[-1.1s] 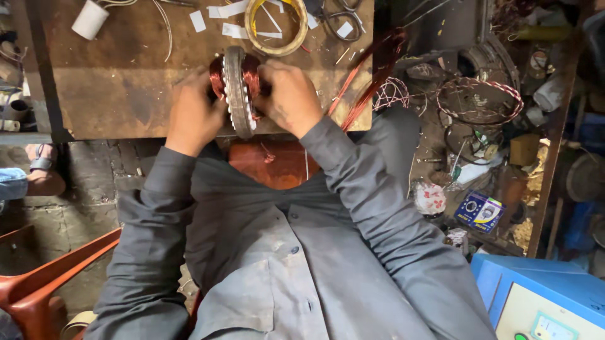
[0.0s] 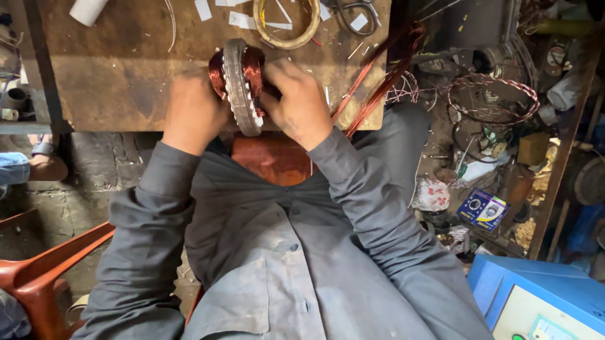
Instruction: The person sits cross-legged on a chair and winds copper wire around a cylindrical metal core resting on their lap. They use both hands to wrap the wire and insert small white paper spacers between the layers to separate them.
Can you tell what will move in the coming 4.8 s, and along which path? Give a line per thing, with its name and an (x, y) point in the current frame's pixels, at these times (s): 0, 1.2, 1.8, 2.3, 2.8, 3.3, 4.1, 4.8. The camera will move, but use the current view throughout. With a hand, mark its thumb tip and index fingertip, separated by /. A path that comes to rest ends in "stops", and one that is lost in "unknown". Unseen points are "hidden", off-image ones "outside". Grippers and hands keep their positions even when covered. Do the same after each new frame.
metal stator core with copper windings: (239, 85) (250, 85) (246, 85) (248, 86) (255, 93) (247, 86) stops
left hand: (231, 90)/(224, 85) (232, 92)/(233, 79) (228, 91)/(229, 74) (230, 89)/(210, 55) (242, 101)/(247, 50) (235, 90)/(229, 48) (224, 97)/(229, 82) (227, 93)/(230, 77)
right hand: (266, 96)/(266, 72) (284, 97)/(278, 65) (276, 100)/(273, 70) (280, 110)/(277, 73) (293, 105)/(286, 72) (269, 95)/(276, 67) (269, 94)/(271, 79) (271, 102)/(271, 81)

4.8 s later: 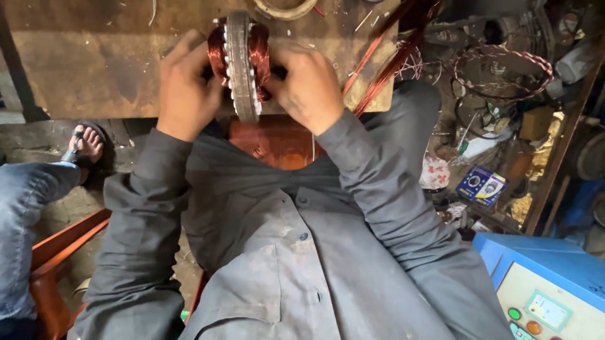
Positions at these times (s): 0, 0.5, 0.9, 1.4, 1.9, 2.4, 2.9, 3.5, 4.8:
metal stator core with copper windings: (240, 65) (225, 72) (232, 69) (249, 65) (242, 63) (246, 76) (242, 67) (246, 76) (262, 62)
left hand: (221, 69)/(224, 51) (227, 77)/(219, 58) (223, 79)/(220, 69) (222, 78)/(222, 60) (223, 76)/(222, 61) (230, 79)/(228, 61) (224, 74)/(223, 56) (249, 62)/(235, 33) (249, 51)/(240, 7)
right hand: (270, 80)/(270, 56) (259, 69)/(263, 62) (267, 71)/(272, 62) (273, 71)/(287, 64) (269, 68)/(278, 52) (270, 85)/(274, 57) (270, 71)/(282, 64) (274, 81)/(280, 42) (282, 57)/(283, 21)

